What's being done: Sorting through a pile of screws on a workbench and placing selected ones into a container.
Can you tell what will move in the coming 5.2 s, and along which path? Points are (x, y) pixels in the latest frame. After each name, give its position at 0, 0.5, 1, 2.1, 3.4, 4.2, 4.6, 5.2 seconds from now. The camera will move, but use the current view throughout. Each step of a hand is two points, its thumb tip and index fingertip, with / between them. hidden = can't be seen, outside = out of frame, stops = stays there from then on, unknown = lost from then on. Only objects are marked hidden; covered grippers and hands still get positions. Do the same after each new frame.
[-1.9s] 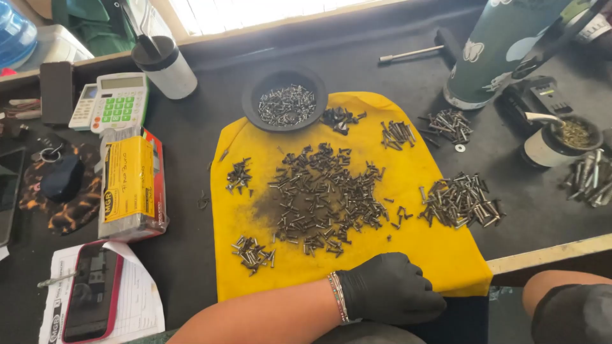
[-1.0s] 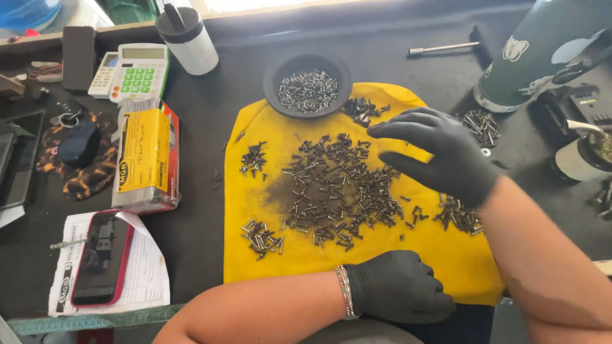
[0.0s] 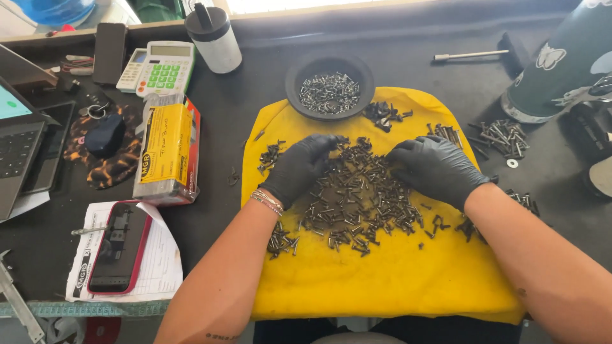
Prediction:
pile of dark mixed screws: (359, 196) (358, 196) (357, 196) (355, 198) (359, 199) (371, 199) (366, 199) (353, 195)
left hand: (329, 152)/(338, 143) (337, 164)/(336, 158) (311, 157)/(316, 151) (314, 174)/(320, 168) (343, 178)/(343, 174) (354, 189)/(356, 187) (350, 181)/(358, 178) (341, 174)/(343, 174)
right hand: (394, 173)/(390, 162) (392, 174)/(389, 160) (393, 175)/(390, 161) (394, 175)/(390, 160) (389, 176)/(386, 168) (390, 182)/(390, 174) (383, 192)/(381, 182) (373, 207)/(369, 197)

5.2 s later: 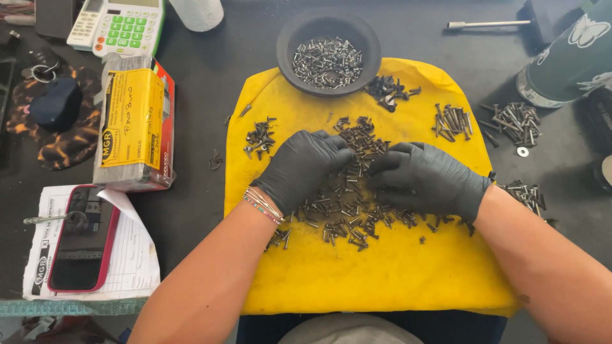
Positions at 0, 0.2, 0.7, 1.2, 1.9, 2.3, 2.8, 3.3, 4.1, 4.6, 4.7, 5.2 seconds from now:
pile of dark mixed screws: (354, 186) (353, 185) (354, 185) (356, 185) (358, 185) (359, 185) (362, 186) (355, 186) (355, 188) (355, 189) (357, 189) (370, 191)
left hand: (340, 160)/(343, 161) (324, 156)/(330, 157) (326, 155)/(333, 158) (338, 182)/(338, 181) (345, 168)/(347, 161) (336, 177)/(337, 179) (340, 157)/(344, 160) (321, 60)/(327, 63) (342, 166)/(343, 156) (338, 181)/(342, 169) (338, 181)/(342, 173) (368, 198)/(368, 147)
right hand: (375, 199)/(370, 187) (378, 204)/(381, 193) (380, 179)/(380, 161) (378, 180)/(379, 164) (380, 180)/(379, 166) (380, 181)/(378, 167) (380, 181)/(377, 164) (382, 182)/(376, 166) (381, 190)/(377, 184) (380, 184)/(368, 161) (381, 189)/(371, 174) (384, 173)/(373, 142)

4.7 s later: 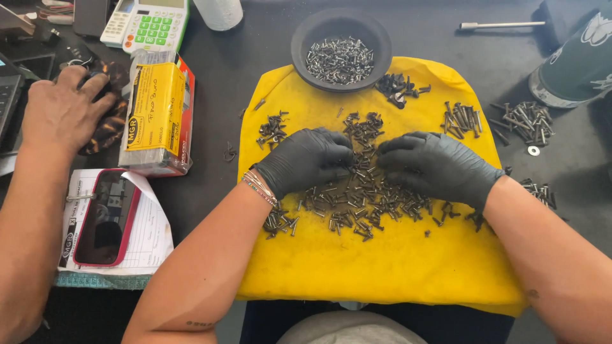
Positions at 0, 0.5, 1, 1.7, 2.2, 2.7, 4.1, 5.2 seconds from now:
pile of dark mixed screws: (363, 180) (376, 183) (372, 185) (365, 184) (364, 185) (366, 186) (382, 186) (362, 182)
left hand: (345, 172)/(350, 164) (374, 187)/(376, 140) (363, 176)/(363, 151) (345, 144)/(352, 141) (338, 141)/(346, 131) (352, 153)/(361, 134) (371, 171)/(384, 157) (335, 67)/(342, 52)
right hand: (387, 180)/(378, 166) (391, 166)/(382, 136) (394, 163)/(394, 149) (398, 155)/(390, 144) (399, 156)/(388, 141) (407, 153)/(399, 138) (412, 135)/(411, 127) (405, 139)/(403, 139)

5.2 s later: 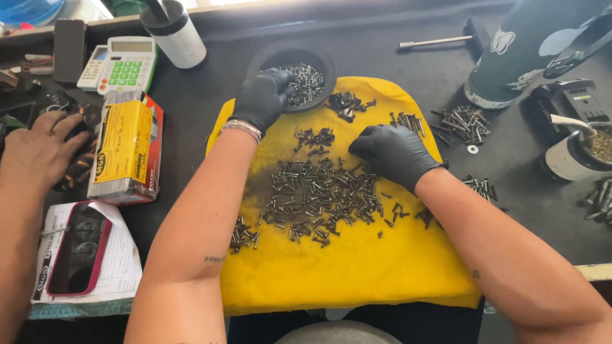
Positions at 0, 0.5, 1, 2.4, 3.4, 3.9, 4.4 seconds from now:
left hand: (290, 93)/(295, 79) (305, 163)/(318, 158) (306, 165)/(305, 137) (271, 149)/(283, 150) (307, 164)/(307, 132) (312, 148)/(314, 130) (320, 137)/(314, 135)
right hand: (356, 151)/(355, 151) (345, 157)/(337, 140) (353, 160)/(344, 146) (385, 140)/(377, 148) (365, 159)/(343, 155) stops

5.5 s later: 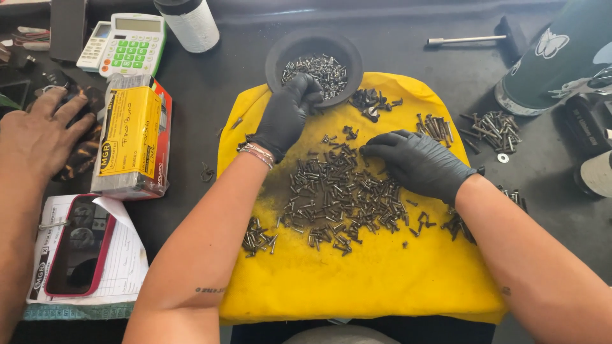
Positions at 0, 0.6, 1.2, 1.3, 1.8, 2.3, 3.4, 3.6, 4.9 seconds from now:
pile of dark mixed screws: (340, 195) (340, 195) (340, 195) (340, 195) (341, 197) (344, 200) (358, 198) (354, 196) (344, 196)
left hand: (321, 94)/(324, 94) (312, 93)/(315, 91) (314, 103)/(321, 106) (311, 105)/(321, 101) (332, 136)/(322, 137) (339, 154)/(342, 145) (354, 223)/(366, 176) (353, 223)/(364, 177) (330, 116)/(328, 108)
right hand: (388, 162)/(364, 153) (387, 163)/(363, 153) (387, 164)/(363, 156) (388, 165)/(364, 157) (385, 172)/(366, 169) (397, 161)/(386, 157) (412, 152)/(404, 148) (400, 148)/(388, 143) (403, 163)/(394, 161)

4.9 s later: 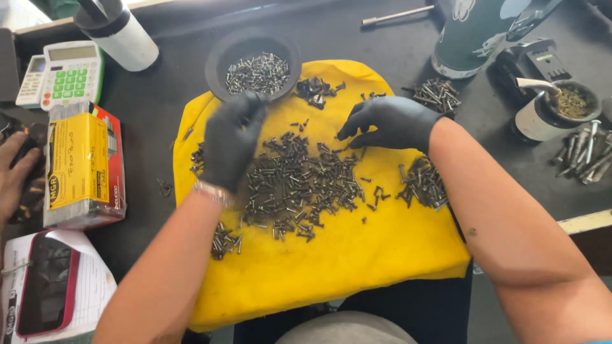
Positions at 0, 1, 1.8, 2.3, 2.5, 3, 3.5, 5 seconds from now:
pile of dark mixed screws: (301, 183) (308, 182) (313, 180) (314, 181) (313, 181) (311, 179) (313, 180) (310, 184)
left hand: (270, 109)/(268, 101) (329, 216)/(337, 172) (316, 201)/(322, 180) (310, 190)/(313, 181) (304, 180)/(303, 179) (315, 202)/(319, 193) (304, 181)/(304, 173) (298, 178)/(294, 167)
right hand: (350, 142)/(343, 141) (345, 158)/(335, 160) (361, 156)/(355, 166) (352, 153)/(344, 152) (345, 159)/(338, 155) (354, 147)/(353, 139) (351, 135)/(348, 131) (332, 173)/(325, 171)

